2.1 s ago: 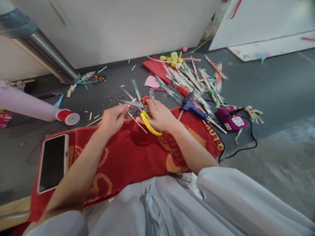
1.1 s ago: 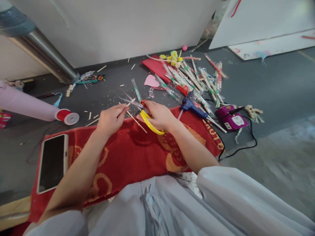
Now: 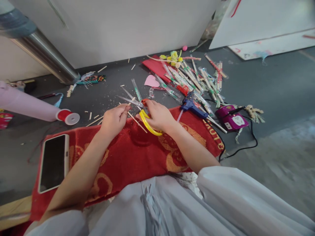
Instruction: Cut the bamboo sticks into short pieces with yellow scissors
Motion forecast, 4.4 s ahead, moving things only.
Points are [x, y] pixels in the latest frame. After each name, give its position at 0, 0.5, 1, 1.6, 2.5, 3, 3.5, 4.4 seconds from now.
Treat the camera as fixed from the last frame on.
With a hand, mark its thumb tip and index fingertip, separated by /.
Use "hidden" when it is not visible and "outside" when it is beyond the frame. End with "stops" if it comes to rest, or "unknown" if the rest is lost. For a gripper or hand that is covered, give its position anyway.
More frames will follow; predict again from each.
long bamboo stick: [127, 108] [126, 107] [126, 107] [126, 108] [126, 110] [122, 118] [123, 115] [127, 108]
left hand: [128, 108]/[131, 113] [127, 109]/[129, 111] [126, 109]/[129, 112] [128, 107]/[131, 114] [128, 109]/[129, 115] [131, 109]/[132, 119] [129, 107]/[132, 117] [127, 109]/[126, 119]
right hand: [136, 115]/[143, 105] [137, 116]/[143, 106] [135, 117]/[143, 106] [134, 116]/[141, 105] [134, 119]/[141, 105] [135, 117]/[141, 106] [137, 118]/[141, 105] [132, 121]/[141, 102]

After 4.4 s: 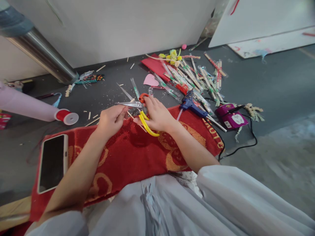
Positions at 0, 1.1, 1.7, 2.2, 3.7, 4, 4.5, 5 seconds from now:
left hand: [126, 109]/[126, 119] [124, 107]/[126, 110] [124, 106]/[127, 110] [125, 107]/[127, 108] [127, 107]/[130, 110] [127, 107]/[128, 115] [126, 106]/[129, 109] [126, 106]/[129, 105]
right hand: [131, 120]/[140, 102] [135, 116]/[138, 108] [136, 112]/[145, 103] [135, 113]/[143, 103] [134, 115]/[142, 105] [133, 114]/[141, 105] [134, 113]/[143, 107] [136, 111]/[145, 103]

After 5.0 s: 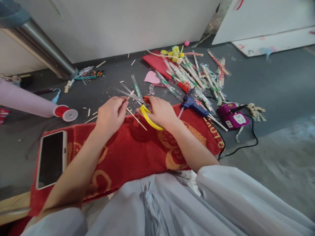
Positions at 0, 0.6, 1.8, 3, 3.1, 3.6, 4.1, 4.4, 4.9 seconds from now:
yellow-handled scissors: [143, 106] [145, 104] [148, 100] [141, 110] [141, 110] [141, 111] [141, 111] [140, 112] [147, 106]
long bamboo stick: [127, 99] [120, 99] [99, 124] [120, 100] [121, 100] [124, 102] [125, 102] [125, 101] [128, 109]
left hand: [126, 103]/[129, 102] [121, 102]/[124, 101] [129, 112]/[127, 113] [119, 101]/[123, 105] [120, 103]/[122, 105] [124, 105]/[126, 107] [123, 105]/[126, 106] [125, 103]/[125, 106] [119, 108]/[125, 106]
right hand: [136, 108]/[145, 101] [138, 108]/[149, 101] [142, 102]/[154, 99] [133, 116]/[141, 106] [132, 118]/[140, 107] [132, 118]/[139, 107] [132, 116]/[140, 109] [131, 116]/[141, 110] [141, 108]/[154, 111]

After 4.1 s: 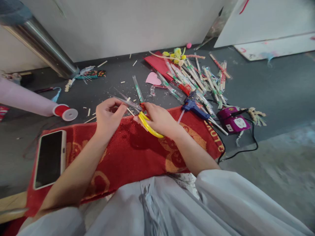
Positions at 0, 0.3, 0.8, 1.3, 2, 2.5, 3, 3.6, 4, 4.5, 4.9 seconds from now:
yellow-handled scissors: [141, 113] [140, 113] [148, 107] [148, 108] [144, 109] [143, 109] [144, 109] [144, 109] [151, 103] [131, 103] [129, 104]
long bamboo stick: [125, 103] [126, 102] [128, 110] [131, 107] [128, 102] [128, 102] [129, 105] [129, 105] [123, 104] [92, 103] [91, 105]
left hand: [124, 106]/[126, 107] [125, 104]/[126, 107] [119, 109]/[126, 107] [127, 106]/[131, 106] [125, 107]/[130, 111] [127, 106]/[131, 106] [128, 108]/[131, 113] [130, 107]/[133, 107] [140, 119]/[142, 115] [138, 125]/[130, 95] [136, 125]/[130, 97]
right hand: [132, 118]/[141, 110] [132, 117]/[142, 111] [141, 110]/[154, 112] [142, 111]/[155, 112] [135, 113]/[143, 105] [137, 112]/[145, 106] [135, 115]/[144, 105] [137, 112]/[146, 104] [142, 102]/[149, 106] [121, 108]/[127, 112] [120, 107]/[126, 112]

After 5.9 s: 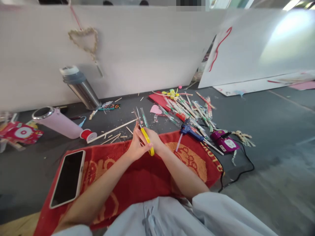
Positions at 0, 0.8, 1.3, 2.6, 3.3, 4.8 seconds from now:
yellow-handled scissors: [143, 130] [148, 125] [145, 127] [144, 129] [146, 129] [148, 123]
long bamboo stick: [114, 130] [125, 124] [136, 119] [134, 124] [136, 123] [123, 120]
left hand: [151, 143]/[141, 122] [140, 133]/[144, 126] [137, 131]/[141, 123] [134, 124]/[136, 127] [136, 124]/[137, 127] [163, 146]/[151, 122]
right hand: [134, 131]/[138, 136] [143, 125]/[147, 127] [140, 127]/[145, 128] [138, 132]/[145, 126] [139, 133]/[146, 126] [144, 125]/[145, 129]

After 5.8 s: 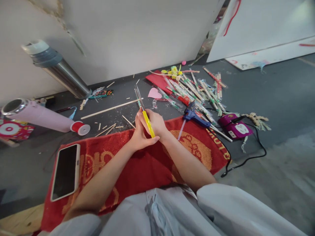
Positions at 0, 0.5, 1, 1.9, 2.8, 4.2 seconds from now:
yellow-handled scissors: [144, 111] [150, 109] [144, 112] [144, 115] [142, 117] [142, 117]
long bamboo stick: [112, 108] [123, 106] [131, 112] [130, 115] stops
left hand: [159, 138]/[145, 110] [145, 127]/[141, 112] [130, 114]/[130, 112] [130, 116]/[131, 116] stops
right hand: [137, 113]/[141, 118] [144, 109]/[150, 108] [139, 116]/[149, 109] [136, 121]/[146, 111] [138, 120]/[146, 113] [137, 121]/[146, 114]

